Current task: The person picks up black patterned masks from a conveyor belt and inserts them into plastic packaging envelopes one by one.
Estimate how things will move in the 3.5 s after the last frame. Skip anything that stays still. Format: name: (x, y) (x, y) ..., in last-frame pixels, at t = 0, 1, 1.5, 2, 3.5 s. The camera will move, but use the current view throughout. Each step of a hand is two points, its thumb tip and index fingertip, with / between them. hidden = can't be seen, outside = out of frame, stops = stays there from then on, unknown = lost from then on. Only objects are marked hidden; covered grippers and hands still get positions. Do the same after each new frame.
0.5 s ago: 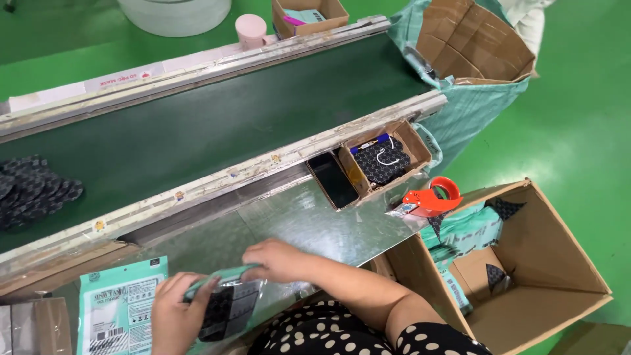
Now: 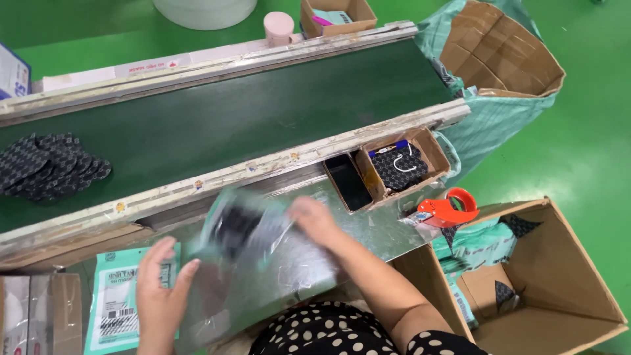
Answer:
teal plastic envelope filled with masks: (242, 229) (362, 80) stops
stack of black patterned masks: (53, 168) (53, 168) (65, 166) (251, 269) (264, 225)
empty teal plastic envelope: (128, 296) (128, 296) (128, 296) (128, 296) (188, 258)
left hand: (195, 265)/(175, 245) (114, 227)/(54, 216) (98, 186)/(84, 178) (236, 289)/(206, 249) (218, 272)/(218, 266)
right hand: (293, 214)/(293, 214) (267, 249)/(266, 240) (267, 244)/(264, 231) (263, 268)/(257, 242) (259, 244)/(257, 235)

